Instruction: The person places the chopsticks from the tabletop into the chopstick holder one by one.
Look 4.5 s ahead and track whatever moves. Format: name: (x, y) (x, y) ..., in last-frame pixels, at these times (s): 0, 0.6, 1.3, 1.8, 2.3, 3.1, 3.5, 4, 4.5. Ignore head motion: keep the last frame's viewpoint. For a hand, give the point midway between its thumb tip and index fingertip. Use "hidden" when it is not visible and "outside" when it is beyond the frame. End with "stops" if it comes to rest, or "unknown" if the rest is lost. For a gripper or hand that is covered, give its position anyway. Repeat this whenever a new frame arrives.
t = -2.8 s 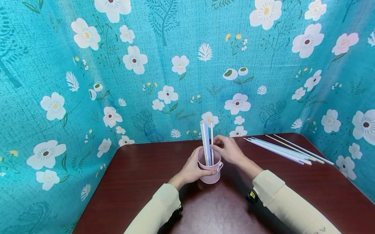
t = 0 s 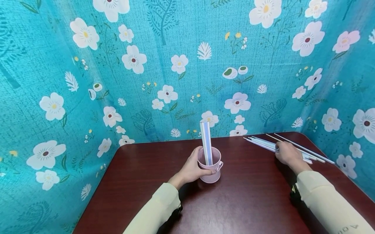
blue chopstick: (270, 149) (271, 150) (266, 152) (258, 154) (252, 157) (250, 164) (251, 165) (255, 165) (256, 167)
right hand: (281, 151) (280, 154) (274, 155) (266, 156) (258, 156) (255, 159) (254, 155) (257, 154) (260, 155)

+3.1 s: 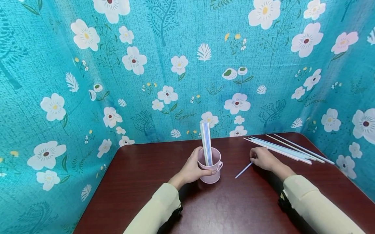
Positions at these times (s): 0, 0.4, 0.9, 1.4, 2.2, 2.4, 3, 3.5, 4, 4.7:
blue chopstick: (250, 164) (251, 166) (254, 166) (256, 167) (261, 168) (261, 168) (260, 168) (257, 168) (248, 155) (239, 133)
right hand: (254, 159) (254, 155) (257, 155) (259, 155) (260, 162) (260, 162) (261, 163) (257, 160) (249, 145) (242, 125)

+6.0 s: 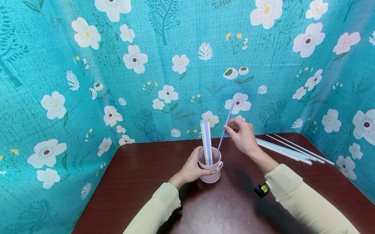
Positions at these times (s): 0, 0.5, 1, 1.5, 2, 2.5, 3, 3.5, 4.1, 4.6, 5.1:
blue chopstick: (225, 129) (219, 138) (215, 142) (214, 144) stops
right hand: (228, 126) (223, 133) (218, 141) (216, 144) (218, 143) (231, 137) (246, 137) (260, 138) (276, 146) (279, 150) (279, 152)

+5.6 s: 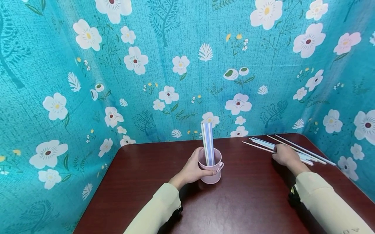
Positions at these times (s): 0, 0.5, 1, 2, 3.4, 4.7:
pale pink chopstick: (270, 151) (263, 153) (257, 156) (254, 165) (262, 167) (258, 165)
right hand: (279, 155) (272, 157) (264, 158) (258, 160) (261, 161) (254, 157)

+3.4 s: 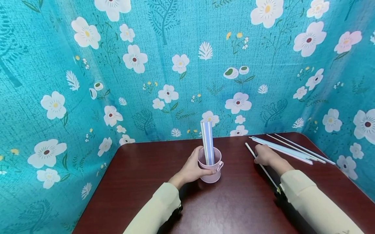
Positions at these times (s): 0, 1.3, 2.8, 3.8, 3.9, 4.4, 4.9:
pale pink chopstick: (262, 166) (258, 165) (236, 131) (227, 126) (227, 128) (220, 137) (217, 140)
right hand: (261, 160) (253, 157) (237, 124) (231, 120) (229, 122) (222, 132) (219, 138)

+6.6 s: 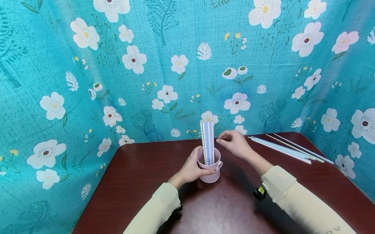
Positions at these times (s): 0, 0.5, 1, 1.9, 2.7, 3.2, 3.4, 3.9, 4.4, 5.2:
pale pink chopstick: (280, 151) (280, 151) (280, 151) (280, 151) (275, 151) (274, 152) (271, 154) (263, 157) (260, 158) (253, 162)
right hand: (221, 140) (234, 138) (252, 138) (278, 146) (282, 152) (281, 154) (278, 155) (269, 157) (264, 157) (254, 160)

